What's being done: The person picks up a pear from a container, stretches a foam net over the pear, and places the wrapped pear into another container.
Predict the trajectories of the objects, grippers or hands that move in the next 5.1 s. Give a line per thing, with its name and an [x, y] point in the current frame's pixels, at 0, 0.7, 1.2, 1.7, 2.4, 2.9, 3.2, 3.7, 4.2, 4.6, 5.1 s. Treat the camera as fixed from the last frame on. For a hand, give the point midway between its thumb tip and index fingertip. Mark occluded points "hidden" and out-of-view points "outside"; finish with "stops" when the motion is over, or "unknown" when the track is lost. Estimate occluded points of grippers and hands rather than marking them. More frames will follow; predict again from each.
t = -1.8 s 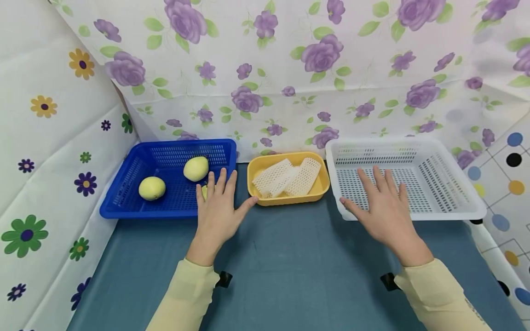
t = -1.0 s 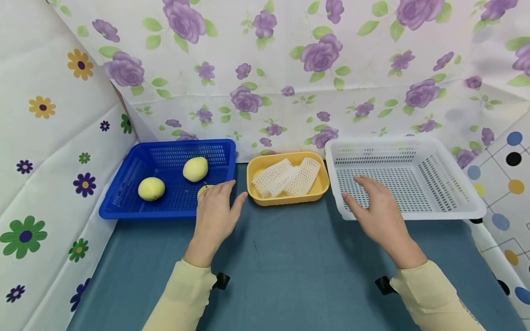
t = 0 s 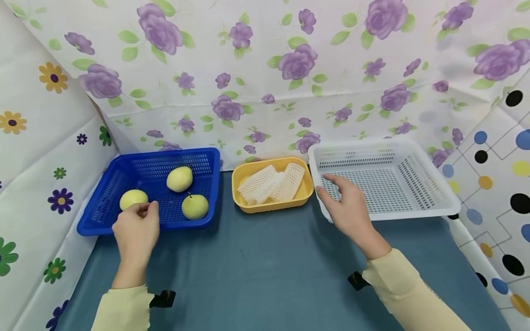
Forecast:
yellow-green pear: [195, 207] [195, 207] [195, 207] [195, 207] [195, 207] hidden hidden hidden [182, 209] [178, 207] [178, 199]
left hand: [155, 202] [142, 219] [143, 226] [143, 220] stops
right hand: [316, 181] [309, 180] [298, 176] [270, 169] [190, 193] [177, 204] [183, 196] [185, 208] [182, 206] [178, 208] [177, 199]

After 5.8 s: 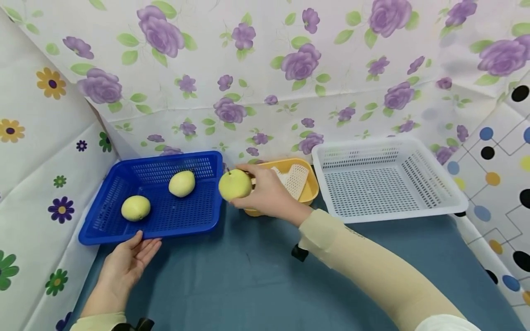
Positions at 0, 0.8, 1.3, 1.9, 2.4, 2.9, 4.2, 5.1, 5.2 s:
yellow-green pear: [234, 186] [289, 196] [294, 207] [289, 214] [288, 216] [285, 222] [288, 237] stops
left hand: [145, 228] [194, 227] [249, 208] [274, 212] [276, 212] [276, 219] [281, 235] [270, 227] [268, 223]
right hand: [230, 183] [284, 194] [291, 204] [286, 212] [285, 213] [283, 220] [285, 235] [289, 232] [291, 231]

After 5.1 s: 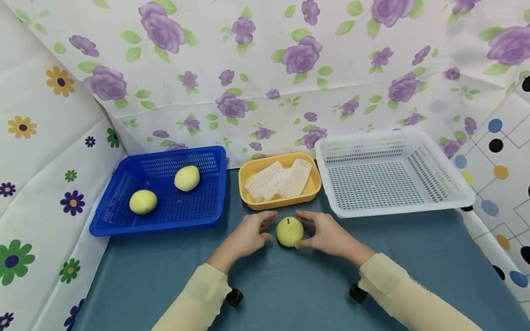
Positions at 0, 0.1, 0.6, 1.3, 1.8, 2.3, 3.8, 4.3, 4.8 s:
left hand: [272, 221] [270, 217] [258, 190] [255, 186] [241, 193] stops
right hand: [291, 226] [293, 225] [294, 201] [293, 181] [295, 176] [285, 180] [288, 191] [290, 188] [290, 169]

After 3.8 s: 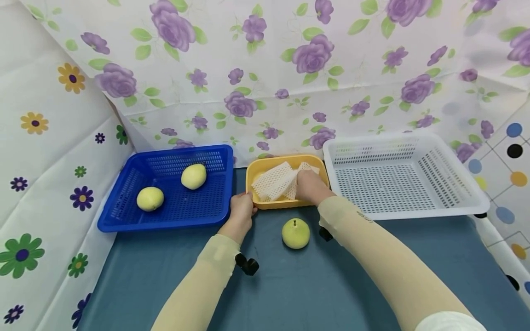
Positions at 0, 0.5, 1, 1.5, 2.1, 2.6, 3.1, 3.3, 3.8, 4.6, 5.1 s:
white foam net sleeve: [296, 180] [297, 180] [296, 177] [300, 168] [306, 163] [307, 160] [303, 161] [302, 160] [299, 170] [296, 174] [295, 175]
left hand: [247, 191] [251, 192] [251, 192] [252, 194] [260, 191] [289, 174] [285, 173] [285, 174] [284, 177] [278, 178] [281, 183]
right hand: [294, 191] [297, 188] [298, 169] [304, 157] [313, 153] [302, 170] [301, 172] [298, 172] [301, 175] [302, 185] [298, 186]

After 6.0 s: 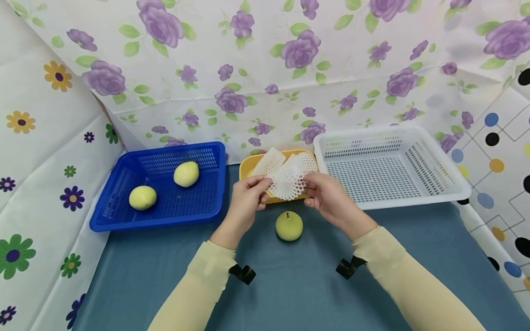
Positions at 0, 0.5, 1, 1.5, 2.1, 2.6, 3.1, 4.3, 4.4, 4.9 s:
white foam net sleeve: [292, 176] [283, 155] [293, 162] [292, 171] [298, 171] [294, 179] [292, 178] [270, 172] stops
left hand: [269, 179] [271, 176] [272, 174] [267, 175] [270, 174] [279, 181] [278, 182] [256, 177] stops
right hand: [299, 177] [292, 175] [291, 174] [301, 174] [303, 162] [296, 170] [297, 172] [297, 215] [294, 220] [285, 221]

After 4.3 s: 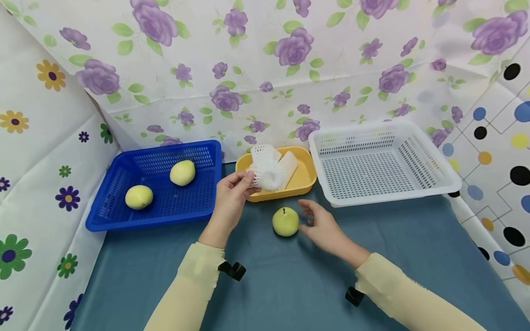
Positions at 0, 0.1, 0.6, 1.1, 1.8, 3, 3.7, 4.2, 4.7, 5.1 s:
yellow-green pear: [286, 222] [286, 222] [286, 221] [289, 222] [297, 237] stops
white foam net sleeve: [266, 168] [266, 168] [264, 168] [265, 169] [268, 169] [266, 172] [271, 182] [283, 192] [285, 194] [284, 204]
left hand: [251, 174] [250, 173] [248, 174] [249, 173] [253, 176] [251, 178] [259, 189] [275, 208] [277, 211] [282, 222]
right hand: [293, 211] [290, 216] [281, 217] [284, 220] [293, 233] [289, 239] [293, 205] [287, 196] [290, 203] [292, 213]

